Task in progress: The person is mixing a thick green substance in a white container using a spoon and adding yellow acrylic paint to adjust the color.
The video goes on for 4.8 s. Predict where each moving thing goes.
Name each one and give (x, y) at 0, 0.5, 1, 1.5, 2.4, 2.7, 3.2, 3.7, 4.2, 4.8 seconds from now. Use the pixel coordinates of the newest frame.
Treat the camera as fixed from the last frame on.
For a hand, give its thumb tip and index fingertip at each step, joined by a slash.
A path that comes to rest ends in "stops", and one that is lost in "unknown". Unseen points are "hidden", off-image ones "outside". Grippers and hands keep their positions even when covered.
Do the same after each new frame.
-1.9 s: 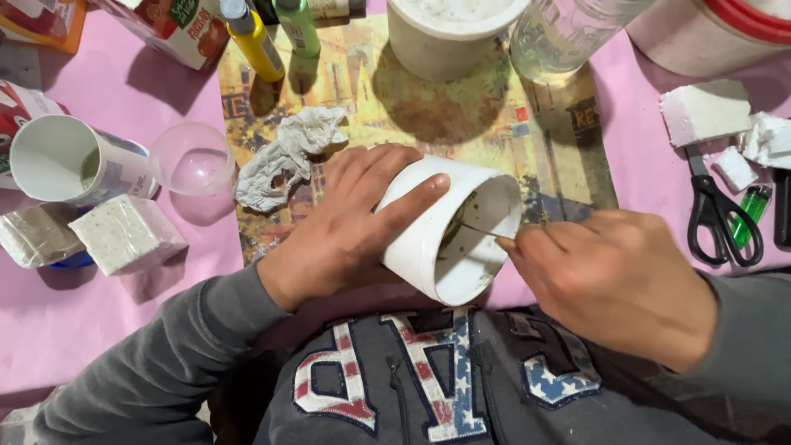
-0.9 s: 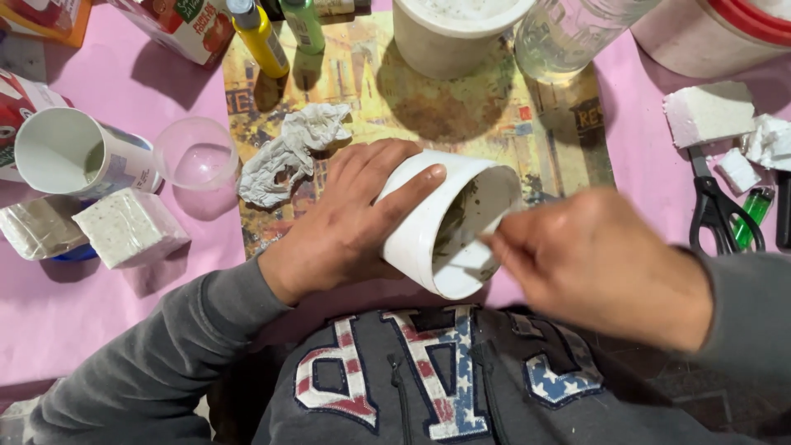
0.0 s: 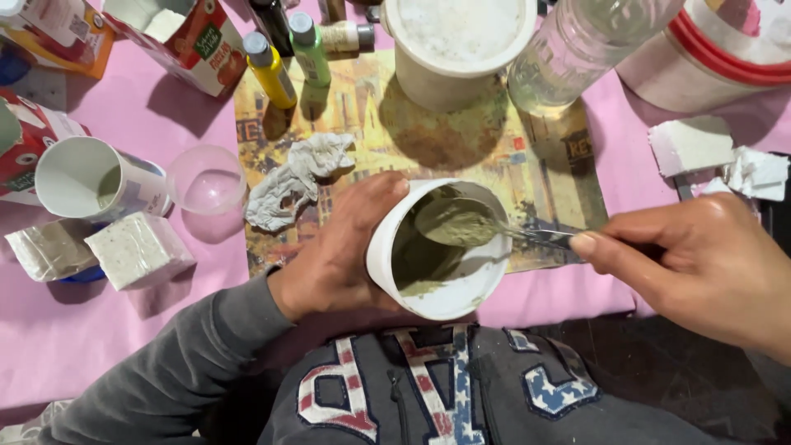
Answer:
white mixing container: (439, 248) (441, 252) (449, 253) (441, 249) (425, 274) (428, 278) (425, 268) (435, 264) (431, 255) (424, 243)
metal spoon: (525, 234) (480, 248) (494, 277) (518, 268) (477, 277) (465, 280) (473, 262) (479, 274) (518, 272) (558, 271)
left hand: (403, 304)/(401, 191) (414, 308)/(415, 199) (428, 295)/(410, 221) (424, 314)/(386, 195) (405, 313)/(363, 207) (408, 321)/(377, 222) (410, 293)/(383, 226) (413, 301)/(403, 233) (422, 301)/(382, 224) (425, 300)/(364, 196)
right hand: (575, 246)/(597, 266) (509, 283)/(490, 261) (538, 287)/(568, 305) (572, 285)/(590, 292) (529, 327)/(525, 222) (496, 313)/(478, 274) (515, 304)/(496, 280) (500, 289)/(494, 269) (561, 267)/(541, 262) (643, 278)/(614, 275)

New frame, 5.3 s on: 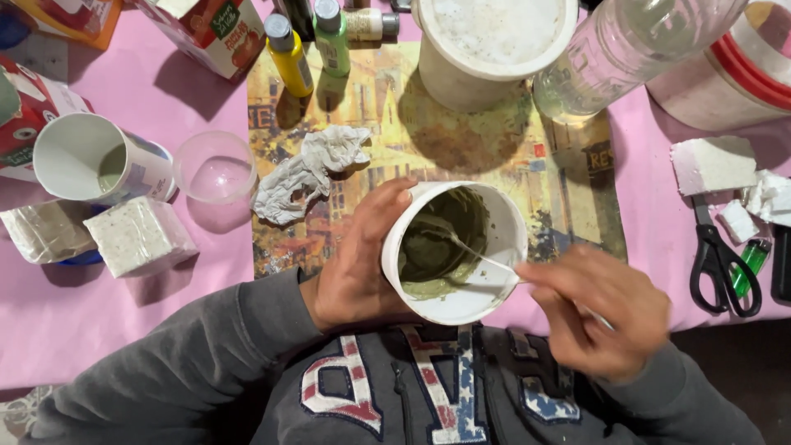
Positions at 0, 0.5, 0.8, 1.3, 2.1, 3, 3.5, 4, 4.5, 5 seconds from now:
white mixing container: (454, 252) (448, 253) (449, 254) (457, 273) (456, 270) (456, 270) (455, 269) (455, 267) (453, 271) (439, 248)
metal spoon: (501, 266) (509, 252) (516, 254) (525, 286) (522, 282) (520, 281) (519, 280) (519, 280) (518, 284) (504, 251)
clear plastic water bottle: (624, 49) (632, 40) (646, 47) (661, 196) (601, 216) (597, 214) (594, 210) (594, 208) (595, 205) (658, 69)
left hand: (428, 301)/(402, 197) (425, 301)/(398, 193) (426, 302)/(401, 197) (426, 324)/(414, 200) (423, 325)/(413, 201) (421, 327)/(414, 203) (423, 327)/(417, 203) (419, 326)/(416, 201) (421, 328)/(414, 202) (421, 311)/(387, 182)
right hand: (528, 273)/(530, 255) (625, 64)/outside (620, 75)/(768, 20) (624, 248)/(770, 139) (572, 266)/(639, 156) (585, 265)/(626, 154) (585, 261)/(623, 153) (593, 252)/(618, 151) (576, 262)/(628, 140) (617, 108)/(711, 29)

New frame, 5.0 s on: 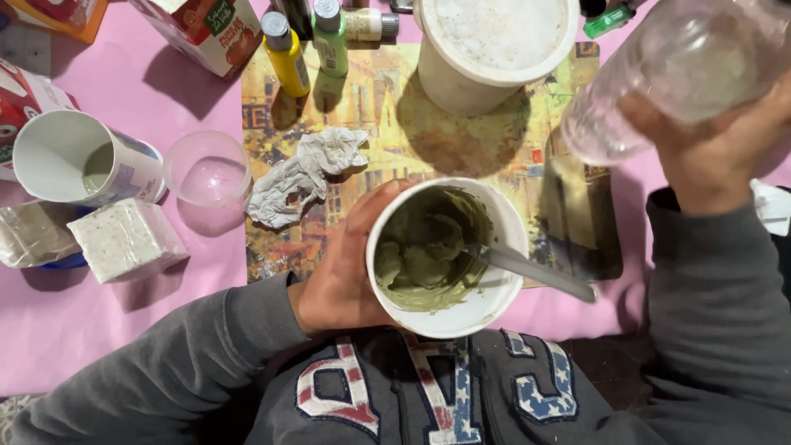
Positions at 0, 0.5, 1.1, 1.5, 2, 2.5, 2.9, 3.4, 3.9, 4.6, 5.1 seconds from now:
metal spoon: (513, 261) (514, 275) (502, 267) (455, 262) (457, 253) (456, 247) (459, 286) (482, 255) (491, 241) (452, 284) (437, 280)
clear plastic water bottle: (667, 80) (629, 51) (622, 75) stops
left hand: (426, 319)/(395, 189) (424, 289)/(389, 210) (425, 266)/(405, 211) (426, 264)/(423, 220) (430, 268)/(421, 210) (430, 268)/(421, 207) (432, 269)/(421, 208) (428, 266)/(426, 221) (432, 283)/(432, 230) (430, 274)/(421, 215) (426, 268)/(413, 207)
right hand: (622, 117)/(718, 43) (635, 85)/(750, 36) (494, 289)/(503, 249) (488, 312)/(472, 265) (491, 292)/(475, 259) (494, 287)/(474, 257) (496, 317)/(483, 290) (494, 285)/(490, 265) (505, 279)/(492, 252) (487, 307)/(467, 283) (472, 313)/(456, 283)

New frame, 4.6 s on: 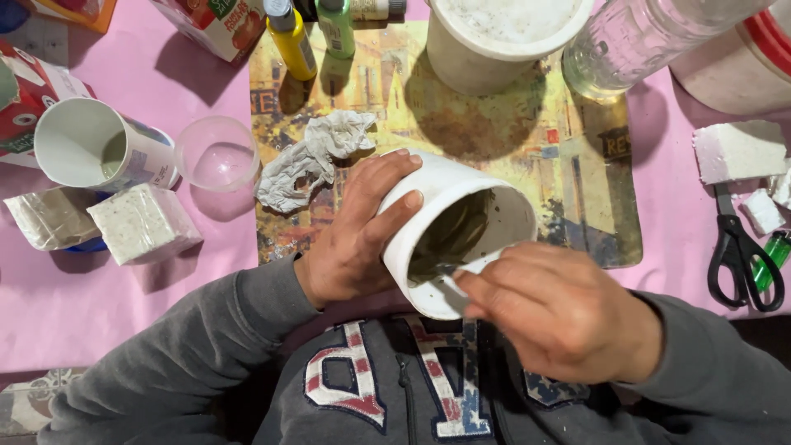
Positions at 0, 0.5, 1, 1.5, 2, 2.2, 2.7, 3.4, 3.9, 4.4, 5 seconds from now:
metal spoon: (452, 271) (436, 266) (489, 251) (464, 220) (485, 234) (470, 283) (487, 254) (490, 290) (469, 303) (465, 270) (480, 288)
left hand: (434, 259)/(417, 198) (429, 253)/(410, 190) (435, 269)/(428, 200) (434, 259)/(423, 196) (435, 265)/(425, 197) (436, 270)/(426, 199) (432, 266)/(427, 199) (432, 256)/(426, 204) (432, 256)/(425, 210) (429, 256)/(426, 214) (433, 255)/(425, 207)
right hand: (490, 294)/(467, 269) (472, 300)/(455, 269) (531, 304)/(497, 262) (498, 275)/(475, 239) (519, 284)/(500, 254) (504, 316)/(491, 288) (513, 285)/(495, 254) (528, 328)/(520, 298) (515, 332)/(505, 307) (504, 307)/(492, 282) (524, 326)/(515, 298)

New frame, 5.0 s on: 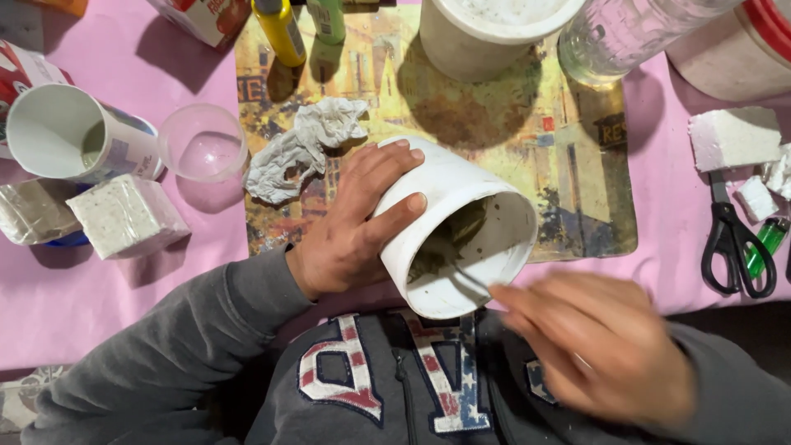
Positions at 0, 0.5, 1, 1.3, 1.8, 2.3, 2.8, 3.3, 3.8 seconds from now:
metal spoon: (476, 281) (486, 263) (487, 287) (469, 253) (454, 245) (447, 263) (484, 233) (506, 205) (503, 220)
left hand: (428, 248)/(419, 199) (428, 248)/(419, 194) (428, 248)/(418, 195) (426, 248)/(415, 190) (420, 252)/(402, 172) (419, 254)/(405, 171) (412, 273)/(417, 160) (402, 278)/(424, 157) (403, 279)/(424, 156)
right hand: (520, 318)/(511, 289) (529, 305)/(518, 276) (529, 320)/(516, 291) (497, 280)/(491, 259) (475, 272)/(467, 249) (495, 304)/(484, 266) (533, 288)/(495, 246) (571, 277)/(530, 233) (572, 277)/(539, 235)

